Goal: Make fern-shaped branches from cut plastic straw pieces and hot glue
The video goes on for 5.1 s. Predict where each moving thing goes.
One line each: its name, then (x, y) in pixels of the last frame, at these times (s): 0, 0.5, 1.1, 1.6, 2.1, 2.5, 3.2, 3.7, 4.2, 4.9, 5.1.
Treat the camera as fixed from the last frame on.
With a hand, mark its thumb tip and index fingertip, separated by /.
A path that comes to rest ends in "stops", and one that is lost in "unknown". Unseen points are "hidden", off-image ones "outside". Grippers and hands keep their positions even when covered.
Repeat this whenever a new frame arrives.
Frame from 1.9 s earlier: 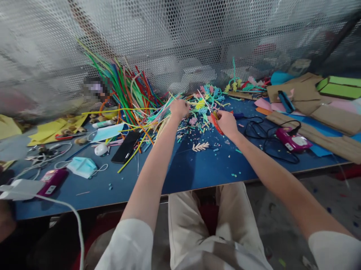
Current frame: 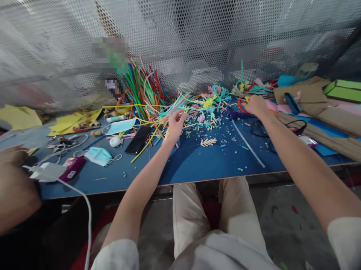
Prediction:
red and yellow scissors: (243, 101) (245, 103) (249, 106) stops
blue hot glue gun: (238, 116) (235, 115) (232, 106) (224, 113) (225, 113) (224, 113) (228, 113) (241, 111) (242, 112) stops
small cut straw piece: (185, 112) (194, 118) (193, 114) (196, 118) (198, 119) (198, 119) (198, 118) (198, 118) (198, 118) (205, 122) (205, 122)
left hand: (187, 112)/(186, 113) (194, 120)/(194, 120) (192, 114)/(193, 118) (196, 117)/(195, 121) (198, 119)/(197, 122) (199, 119)/(197, 123) (198, 118)/(196, 124) (198, 118)/(197, 122) (200, 119)/(198, 122) (205, 126)/(204, 126) (204, 126)/(204, 126)
right hand: (242, 105)/(248, 104) (238, 118)/(235, 110) (232, 104)/(226, 113) (223, 112)/(222, 127) (222, 113)/(224, 128) (222, 114)/(225, 128) (219, 116)/(224, 124) (245, 115)/(245, 105) (225, 107)/(222, 109) (206, 123)/(207, 125) (206, 123)/(207, 126)

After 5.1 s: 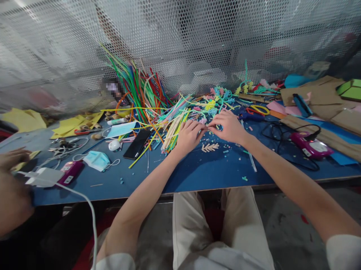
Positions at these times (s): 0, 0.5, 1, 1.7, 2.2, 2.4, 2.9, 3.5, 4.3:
cream fern-shaped straw branch: (210, 148) (210, 148) (210, 148) (210, 148) (210, 148) (210, 148) (211, 142) (210, 129) (210, 129)
small cut straw piece: (206, 126) (208, 126) (209, 128) (207, 127) (211, 128) (215, 127) (218, 121) (212, 126) (211, 127)
left hand: (206, 131)/(206, 130) (206, 130)/(206, 130) (208, 131)/(207, 130) (206, 130)/(204, 129) (202, 126)/(201, 127) (195, 124)/(196, 125) (201, 145)/(201, 147) (205, 132)/(206, 134) (205, 133)/(206, 134)
right hand: (208, 128)/(209, 130) (209, 126)/(210, 129) (208, 129)/(209, 133) (206, 130)/(209, 132) (210, 130)/(213, 130) (215, 127)/(217, 128) (219, 120)/(222, 121) (214, 127)/(213, 128) (212, 129)/(210, 130)

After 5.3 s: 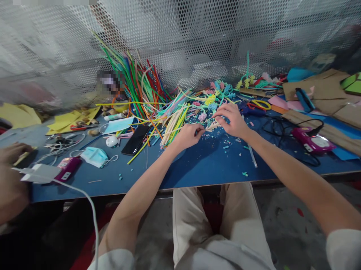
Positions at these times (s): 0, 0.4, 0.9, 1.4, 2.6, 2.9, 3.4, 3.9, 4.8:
cream fern-shaped straw branch: (213, 126) (215, 139) stops
long pale plastic straw: hidden hidden hidden hidden hidden hidden hidden (187, 124) (200, 119)
left hand: (203, 132)/(204, 134) (204, 140)/(204, 142) (209, 128)/(208, 123) (208, 127)/(207, 128) (190, 118)/(186, 126) (186, 121)/(186, 119) (186, 122)/(188, 122) (186, 124)/(184, 122) (196, 121)/(197, 120)
right hand: (216, 118)/(213, 120) (228, 103)/(229, 114) (206, 112)/(206, 107) (203, 118)/(200, 116) (222, 116)/(221, 116) (222, 116)/(221, 117) (222, 116)/(220, 116) (220, 118)/(219, 118) (215, 117)/(210, 112)

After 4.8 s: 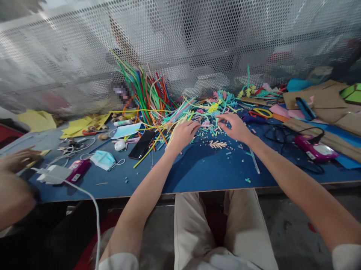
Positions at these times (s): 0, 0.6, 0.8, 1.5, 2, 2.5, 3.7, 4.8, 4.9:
long pale plastic straw: (204, 125) (208, 128) (209, 127) (210, 127) (209, 128) (200, 121) (197, 120) (196, 122) hidden
left hand: (200, 127)/(201, 126) (202, 128)/(203, 128) (202, 129)/(203, 129) (205, 129)/(205, 130) (206, 130)/(208, 130) (196, 124)/(197, 124) (194, 125)/(194, 125) stops
right hand: (218, 124)/(214, 119) (213, 128)/(216, 130) (213, 127)/(215, 130) (215, 127)/(214, 129) (211, 129)/(211, 131) (237, 107)/(233, 110) (257, 122)/(252, 115) (224, 126)/(221, 126) (223, 126)/(221, 126)

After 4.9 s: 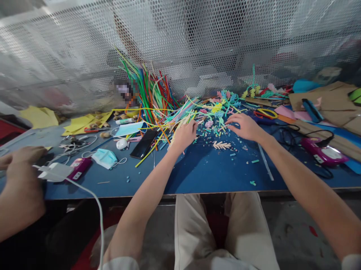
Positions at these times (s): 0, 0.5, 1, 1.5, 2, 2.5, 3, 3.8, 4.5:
long pale plastic straw: hidden hidden hidden hidden (205, 128) (211, 129) (211, 129) (211, 121) (212, 127)
left hand: (195, 125)/(196, 127) (191, 129)/(192, 131) (192, 130)/(193, 133) (192, 131)/(193, 135) (202, 129)/(202, 130) (207, 131)/(208, 130) (205, 131)/(207, 130) (193, 124)/(194, 126) (209, 132)/(209, 128)
right hand: (228, 126)/(224, 126) (227, 127)/(225, 128) (226, 128)/(223, 130) (224, 128)/(222, 130) (217, 128)/(210, 120) (214, 131)/(212, 133) (216, 130)/(213, 132) (227, 118)/(228, 122) (215, 127)/(215, 129)

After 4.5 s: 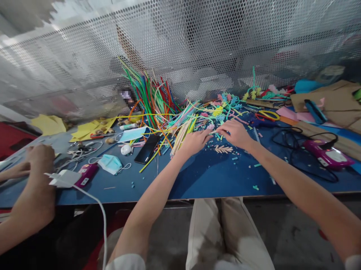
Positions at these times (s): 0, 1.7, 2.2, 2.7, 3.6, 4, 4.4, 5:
red and yellow scissors: (265, 115) hidden (269, 115) (271, 108) (276, 89) (236, 120) (226, 131) (226, 131)
long pale plastic straw: (214, 131) (206, 135) (207, 135) (206, 134) (203, 128) (202, 123) (206, 123) (205, 124)
left hand: (211, 137)/(210, 132) (202, 137)/(202, 143) (202, 137)/(203, 140) (203, 137)/(203, 140) (202, 131)/(201, 131) (199, 128)/(200, 128) (202, 129)/(203, 126) (202, 130)/(204, 128)

